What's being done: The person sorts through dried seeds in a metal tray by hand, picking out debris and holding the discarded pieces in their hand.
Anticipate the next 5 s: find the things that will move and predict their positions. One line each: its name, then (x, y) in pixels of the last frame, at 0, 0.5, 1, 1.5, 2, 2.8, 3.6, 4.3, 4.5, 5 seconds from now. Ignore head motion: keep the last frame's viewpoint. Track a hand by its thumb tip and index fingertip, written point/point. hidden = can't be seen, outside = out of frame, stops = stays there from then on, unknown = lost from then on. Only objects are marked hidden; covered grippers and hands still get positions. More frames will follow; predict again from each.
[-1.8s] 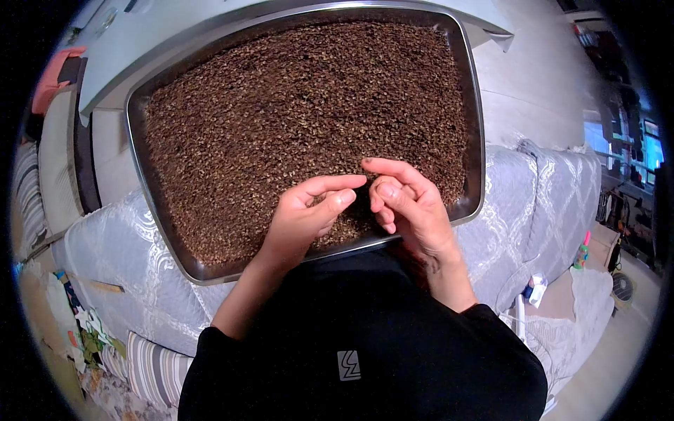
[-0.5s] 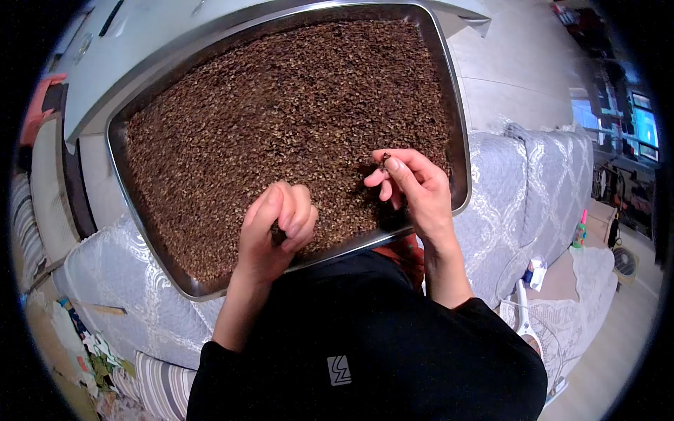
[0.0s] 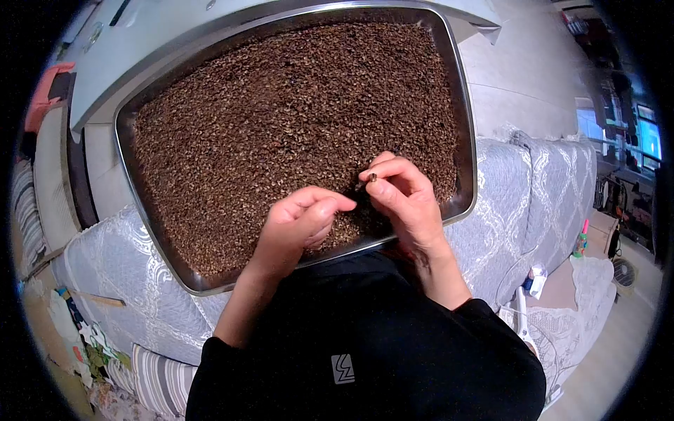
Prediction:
bunch of dried stems and debris: hidden hidden hidden hidden hidden hidden (267, 233) (306, 218) (315, 215) (280, 218)
left hand: (328, 201)/(339, 211) (310, 194)/(317, 197) (316, 194)/(313, 195) (318, 205)/(324, 207) (317, 202)/(318, 196) (311, 219)/(311, 227) (254, 230)/(279, 236) (313, 192)/(331, 189) (309, 173)/(341, 183) (286, 176)/(291, 200)
right hand: (369, 187)/(366, 178) (330, 211)/(325, 191) (341, 198)/(346, 191) (327, 207)/(313, 194) (329, 196)/(318, 193) (323, 224)/(325, 217) (394, 161)/(394, 153) (374, 171)/(363, 169) (333, 199)/(332, 183) (409, 177)/(411, 175)

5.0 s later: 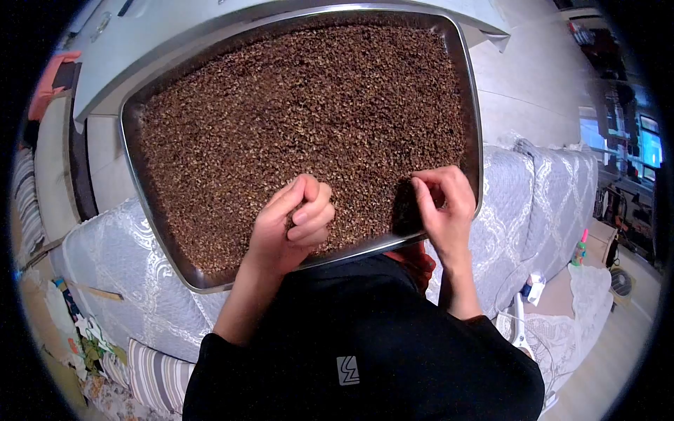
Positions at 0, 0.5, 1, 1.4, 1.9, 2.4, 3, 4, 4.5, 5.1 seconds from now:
bunch of dried stems and debris: (292, 218) (282, 221) (283, 223) hidden hidden hidden hidden (211, 221) (199, 222) (208, 238)
left hand: (298, 175)/(304, 200) (276, 170)/(286, 192) (284, 174)/(308, 166) (305, 180)/(329, 187) (322, 186)/(339, 185) (342, 197)/(341, 182) (320, 191)/(323, 196) (181, 196)/(178, 196) (174, 189)/(166, 178) (187, 184)/(180, 172)
right hand: (419, 182)/(422, 179) (376, 171)/(380, 166) (386, 162)/(389, 157) (387, 159)/(370, 160) (369, 174)/(350, 169) (357, 171)/(337, 166) (349, 195)/(349, 190) (248, 149)/(240, 105) (368, 139)/(369, 126) (312, 157)/(308, 148)

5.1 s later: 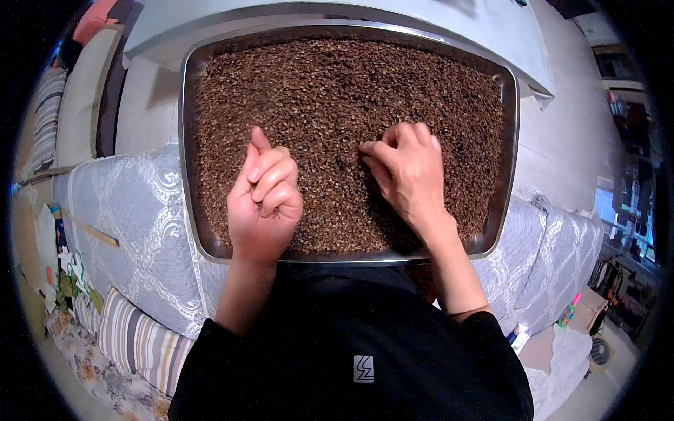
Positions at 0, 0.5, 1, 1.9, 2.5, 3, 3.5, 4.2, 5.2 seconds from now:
bunch of dried stems and debris: (259, 204) hidden hidden hidden (322, 223) (313, 219) hidden hidden hidden
left hand: (251, 146)/(255, 130) (329, 169)/(347, 165) (356, 181)/(361, 177) (359, 205)/(360, 209) (317, 229)/(328, 230) (321, 190)/(329, 193) (367, 178)/(370, 170) (358, 175)/(368, 184) (369, 210)/(365, 226)
right hand: (374, 159)/(374, 150) (392, 179)/(399, 174) (368, 196)/(373, 178) (374, 208)/(371, 183) (361, 161)/(363, 152) (404, 164)/(402, 164) (378, 187)/(381, 182) (397, 184)/(403, 181) (379, 222)/(387, 212)

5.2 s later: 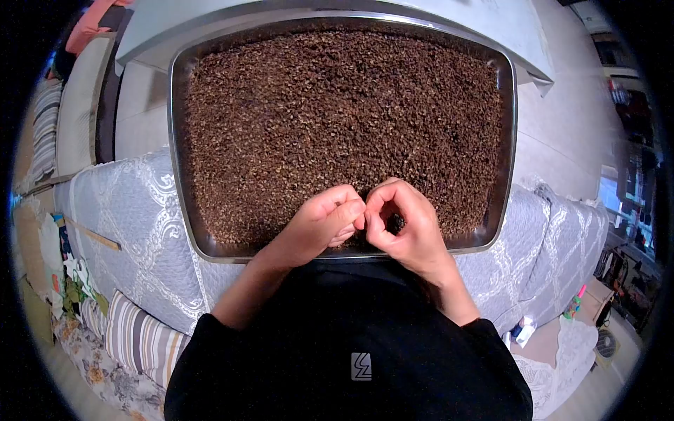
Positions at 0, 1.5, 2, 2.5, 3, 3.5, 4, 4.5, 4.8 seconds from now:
left hand: (358, 205)/(355, 221) (347, 172)/(363, 162) (355, 179)/(365, 176) (357, 184)/(359, 187) (350, 183)/(356, 188) (347, 181)/(355, 193) (346, 171)/(345, 201) (357, 187)/(359, 205) (359, 196)/(355, 213)
right hand: (369, 217)/(376, 206) (397, 161)/(387, 148) (369, 176)/(359, 161) (363, 194)/(364, 179) (372, 187)/(370, 181) (382, 182)/(371, 170) (389, 182)/(389, 180) (366, 202)/(367, 198) (370, 207)/(371, 196)

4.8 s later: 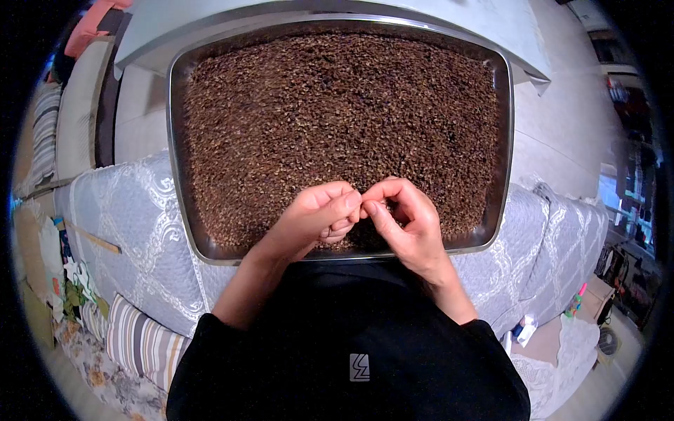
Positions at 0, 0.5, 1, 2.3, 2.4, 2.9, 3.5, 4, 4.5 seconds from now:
left hand: (356, 197)/(352, 214) (355, 209)/(351, 225) (298, 207)/(301, 233) (366, 187)/(372, 177) (367, 198)/(371, 193) (354, 189)/(351, 191) (315, 187)/(325, 196) (356, 172)/(368, 169) (313, 175)/(325, 184)
right hand: (368, 208)/(368, 197) (363, 218)/(356, 186) (382, 191)/(382, 185) (379, 182)/(365, 156) (379, 185)/(363, 157) (372, 206)/(366, 170) (397, 151)/(400, 147) (361, 188)/(354, 187) (387, 132)/(385, 124)

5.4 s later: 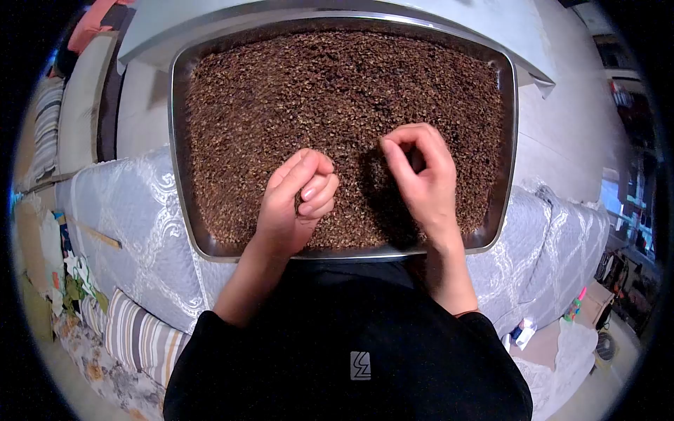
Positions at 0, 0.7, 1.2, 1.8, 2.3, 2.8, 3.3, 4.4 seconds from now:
bunch of dried stems and debris: (298, 201) (341, 194) (329, 179) (317, 199) (323, 202) (283, 203) (291, 200) hidden
left hand: (308, 154)/(326, 169) (341, 152)/(360, 178) (317, 138)/(319, 152) (309, 157)/(308, 176) (314, 160)/(315, 175) (280, 168)/(278, 176) (292, 163)/(282, 154) (293, 148)/(314, 146)
right hand: (387, 143)/(391, 140) (371, 171)/(363, 165) (336, 222)/(335, 212) (351, 215)/(361, 202) (363, 221)/(366, 203) (385, 184)/(385, 160) (440, 164)/(441, 153) (423, 170)/(426, 167)

